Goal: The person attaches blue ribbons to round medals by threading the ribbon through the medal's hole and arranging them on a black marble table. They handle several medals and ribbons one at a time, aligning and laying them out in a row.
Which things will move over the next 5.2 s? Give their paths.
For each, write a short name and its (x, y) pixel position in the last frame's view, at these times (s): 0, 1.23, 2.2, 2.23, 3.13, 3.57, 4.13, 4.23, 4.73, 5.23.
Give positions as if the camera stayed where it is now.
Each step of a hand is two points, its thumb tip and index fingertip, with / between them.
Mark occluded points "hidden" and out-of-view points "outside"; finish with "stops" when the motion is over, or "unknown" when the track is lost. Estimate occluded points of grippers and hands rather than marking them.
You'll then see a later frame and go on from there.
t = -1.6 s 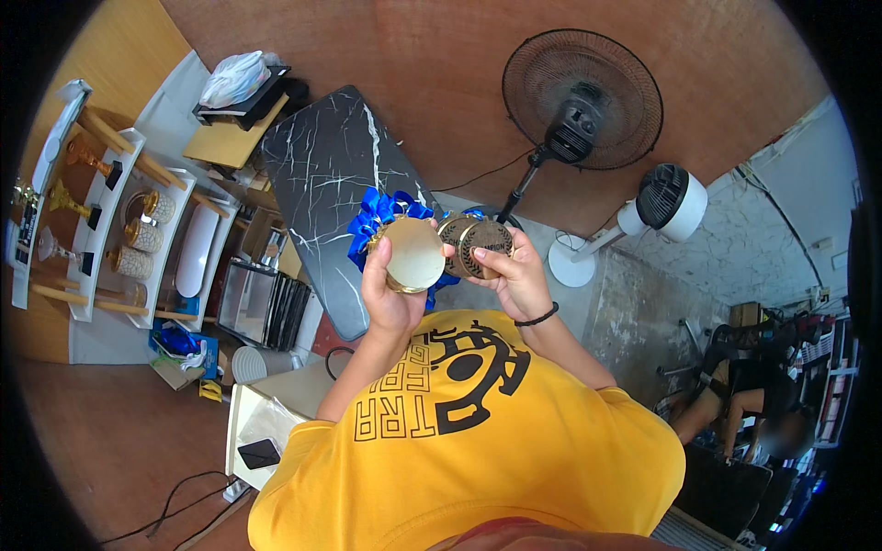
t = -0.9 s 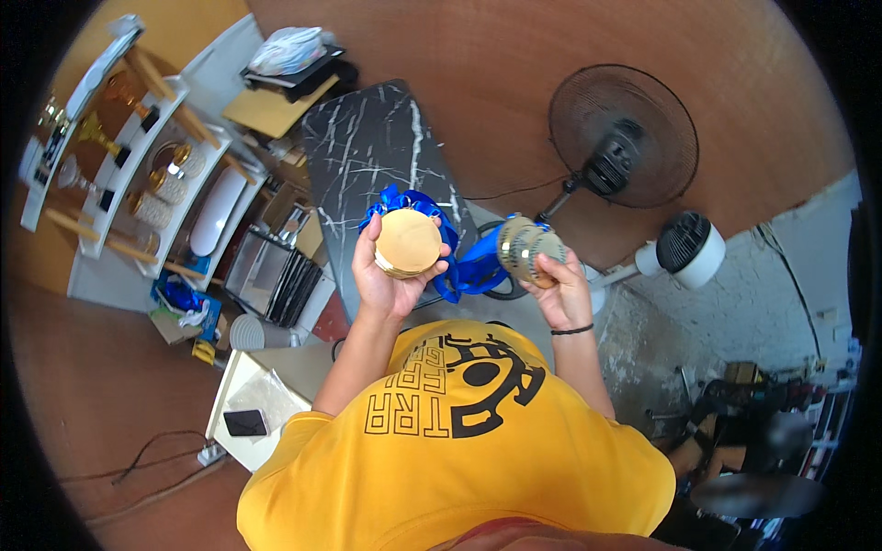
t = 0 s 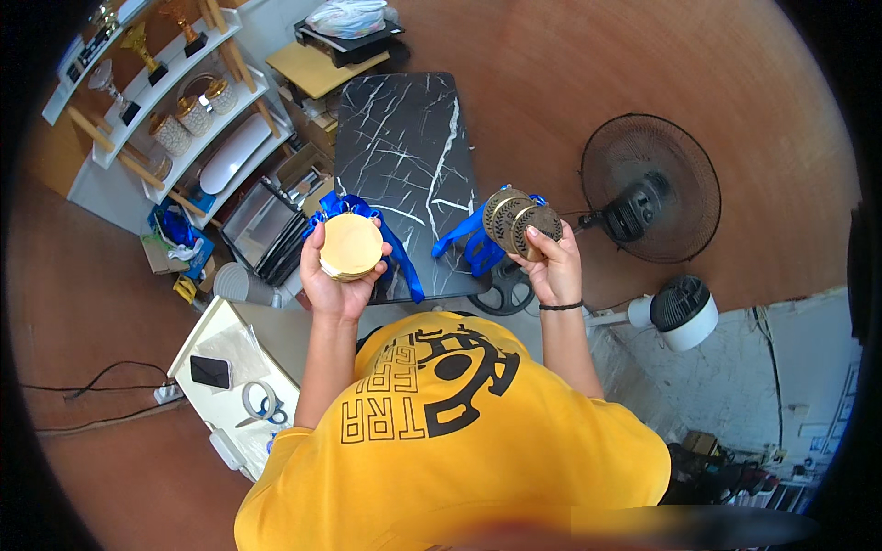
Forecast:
stack of gold medals with blue ribbons: (351, 247) (347, 409) (364, 390) (362, 385) (396, 329) (401, 284) (384, 296) (373, 297) (329, 314) (291, 330)
gold champion medal with blue ribbon: (502, 215) (397, 154) (416, 224) (414, 221) (414, 220) (414, 220) (414, 220) hidden hidden hidden
gold champion medal with blue ribbon: (518, 223) (408, 154) (425, 219) (423, 216) (419, 230) (419, 230) hidden hidden hidden hidden
gold champion medal with blue ribbon: (536, 231) (418, 150) (434, 214) (431, 211) (426, 230) (426, 230) hidden hidden hidden hidden
left hand: (314, 224)/(360, 215) (307, 414)/(329, 387) (330, 389)/(354, 367) (331, 386)/(353, 365) (404, 314)/(375, 304) (445, 321)/(418, 316) (386, 304)/(361, 298) (379, 307)/(347, 296) (337, 327)/(338, 324) (306, 335)/(304, 347)
right hand: (533, 229)/(543, 218) (410, 151)/(413, 137) (426, 221)/(445, 203) (424, 220)/(441, 203) (390, 304)/(389, 319) (402, 275)/(384, 279) (385, 294)/(370, 290) (379, 296)/(363, 292) (329, 311)/(317, 313) (284, 334)/(275, 326)

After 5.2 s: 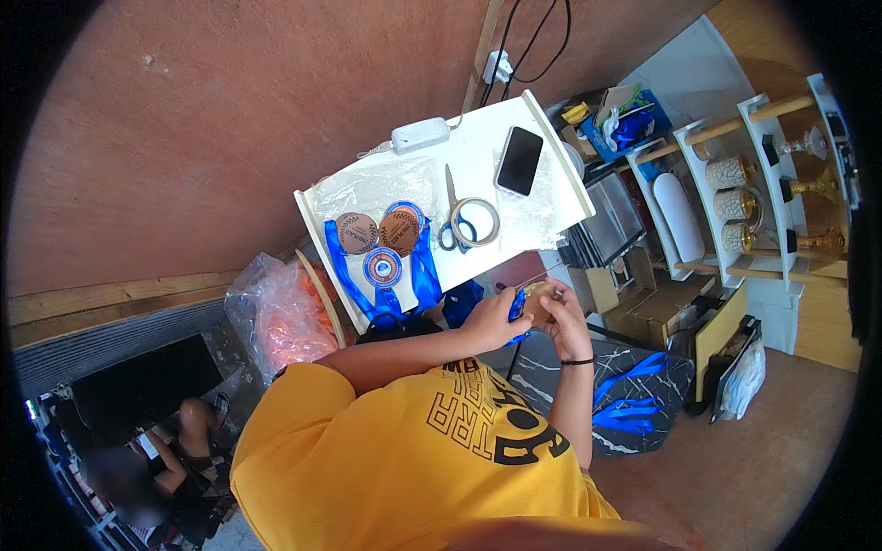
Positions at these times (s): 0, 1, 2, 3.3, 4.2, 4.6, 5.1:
stack of gold medals with blue ribbons: (539, 303) (533, 303) (518, 290) (524, 289) (509, 306) (508, 314) (537, 255)
left hand: (529, 320)/(514, 303) (532, 323)/(523, 298) (507, 329)/(505, 307) (513, 296)/(503, 292) (516, 305)/(517, 285) (515, 284)/(523, 291) (542, 323)/(541, 303)
right hand: (541, 299)/(546, 279) (536, 285)/(535, 276) (544, 289)/(526, 265) (524, 292)/(532, 265) (491, 330)/(506, 277) (492, 325)/(502, 284) (534, 266)/(534, 231)

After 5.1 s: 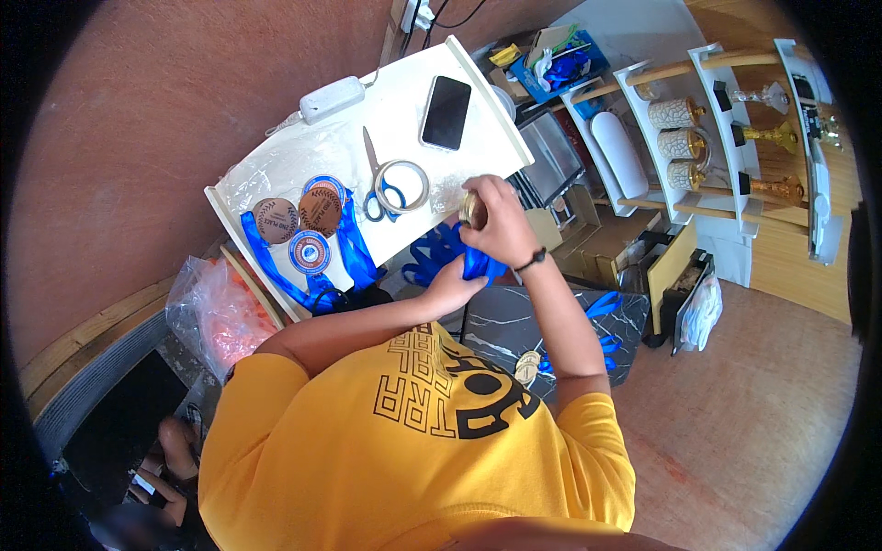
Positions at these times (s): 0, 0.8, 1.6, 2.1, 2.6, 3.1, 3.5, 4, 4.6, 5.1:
stack of gold medals with blue ribbons: (474, 212) (473, 155) (486, 157) stops
gold champion medal with blue ribbon: hidden hidden hidden (567, 396) (527, 358) (520, 357) (521, 364) (539, 368) (568, 384) (591, 418)
gold champion medal with blue ribbon: hidden hidden hidden (566, 401) (525, 365) (519, 361) (520, 370) (531, 379) (527, 410) (559, 449)
gold champion medal with blue ribbon: (525, 373) (525, 373) (525, 373) (525, 373) (517, 365) (511, 359) (511, 370) (524, 382) (513, 408) (543, 447)
left hand: (488, 282)/(484, 260) (495, 315)/(490, 283) (494, 300)/(488, 290) (539, 410)/(562, 388) (516, 350)/(524, 331) (505, 350)/(513, 337) (514, 358)/(513, 351) (536, 360)/(535, 353) (575, 367)/(565, 375) (578, 491)/(594, 481)
right hand: (472, 226)/(469, 190) (468, 173)/(471, 138) (534, 213)/(554, 185) (534, 357)/(517, 333) (508, 361)/(520, 370) (503, 353)/(513, 362) (509, 365)/(515, 364) (527, 380)/(529, 376) (545, 399)/(536, 397) (564, 475)/(564, 467)

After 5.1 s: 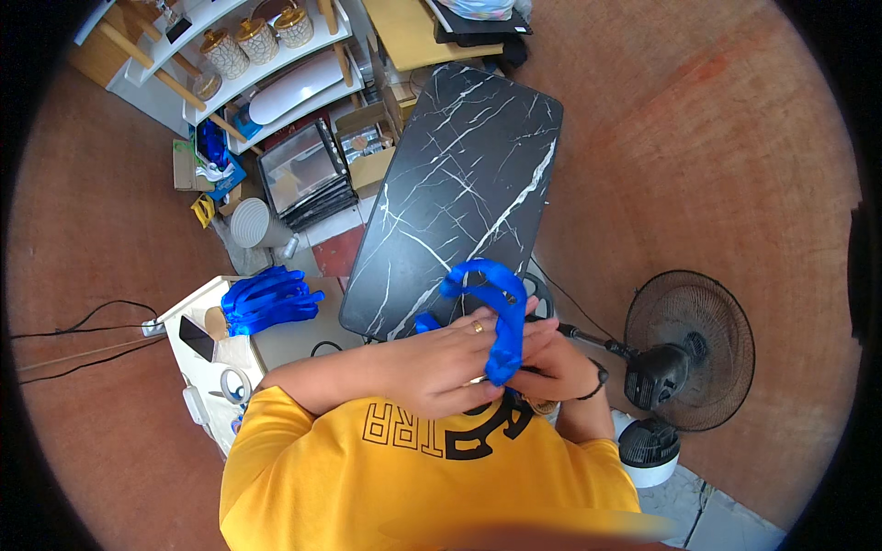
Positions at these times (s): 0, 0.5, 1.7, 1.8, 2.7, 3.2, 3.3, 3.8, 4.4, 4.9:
gold champion medal with blue ribbon: (451, 284) (486, 304) (415, 174) (412, 168) (431, 218) (473, 144) (443, 152) (419, 150) (426, 162) (426, 162)
gold champion medal with blue ribbon: (506, 328) (553, 365) (454, 194) (462, 193) (501, 233) hidden hidden hidden (459, 195) (540, 247)
gold champion medal with blue ribbon: (511, 334) (557, 369) (462, 203) (471, 204) (511, 248) hidden hidden hidden (464, 202) (548, 258)
left hand: (492, 410)/(545, 337) (487, 314)/(509, 270) (387, 284)/(376, 274) (384, 265)/(365, 246) (411, 197)/(439, 193) (422, 283)/(429, 288) (414, 292)/(419, 297) (378, 273)/(379, 279) (389, 287)/(395, 301) (396, 270)/(402, 240)
right hand: (499, 378)/(491, 369) (511, 313)/(495, 315) (426, 182)/(429, 192) (428, 178)/(429, 189) (453, 224)/(451, 241) (498, 166)/(485, 181) (470, 159)/(465, 179) (434, 156)/(437, 175) (440, 166)/(449, 185) (524, 208)/(537, 219)

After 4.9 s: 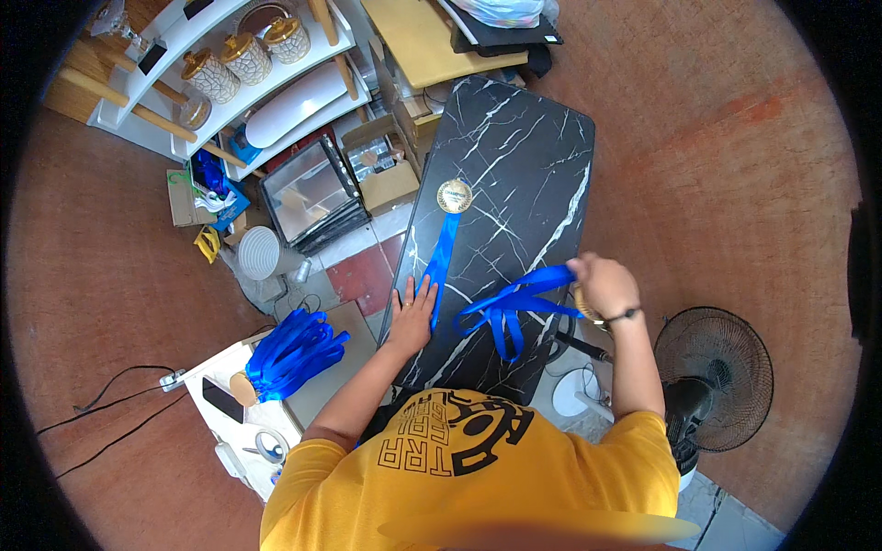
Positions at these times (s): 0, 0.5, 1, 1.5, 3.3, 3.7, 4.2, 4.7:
gold champion medal with blue ribbon: (590, 309) (519, 263) (465, 231) (491, 220) (487, 230) (497, 245) (554, 273) (570, 341)
gold champion medal with blue ribbon: (594, 314) (521, 268) (466, 235) (494, 224) (490, 235) (496, 261) (476, 280) (522, 290)
left hand: (427, 316)/(433, 285) (445, 284)/(447, 256) (455, 262)/(453, 234) (459, 262)/(451, 234) (465, 298)/(447, 268) (490, 259)/(494, 254) (468, 289)/(467, 260) (530, 331)/(535, 291)
right hand: (571, 263)/(582, 270) (472, 219)/(471, 195) (453, 207)/(473, 193) (466, 198)/(468, 204) (481, 191)/(488, 198) (502, 231)/(500, 224) (563, 268)/(568, 244) (592, 312)/(547, 319)

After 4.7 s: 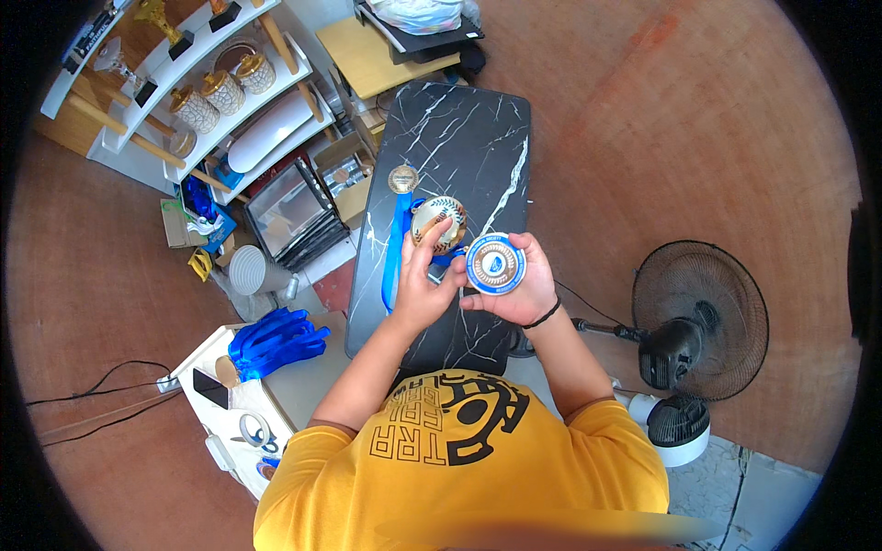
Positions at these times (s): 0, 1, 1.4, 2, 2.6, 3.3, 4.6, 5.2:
gold champion medal with blue ribbon: (493, 264) (459, 178) (509, 176) (487, 277) (487, 306) (524, 363) (456, 190) (448, 191)
gold champion medal with blue ribbon: (438, 223) (442, 345) (378, 344) (389, 297) (426, 309) (396, 300) (406, 362) (377, 339)
left hand: (458, 263)/(448, 220) (431, 339)/(441, 348) (384, 353)/(378, 338) (387, 300)/(392, 279) (495, 332)/(433, 297) (425, 313)/(400, 283) (427, 371)/(411, 354) (398, 347)/(382, 332)
right hand: (511, 235)/(464, 243) (465, 180)/(470, 173) (518, 177)/(520, 155) (485, 241)/(455, 262) (476, 318)/(460, 274) (514, 354)/(509, 351) (462, 184)/(464, 174) (454, 188)/(446, 182)

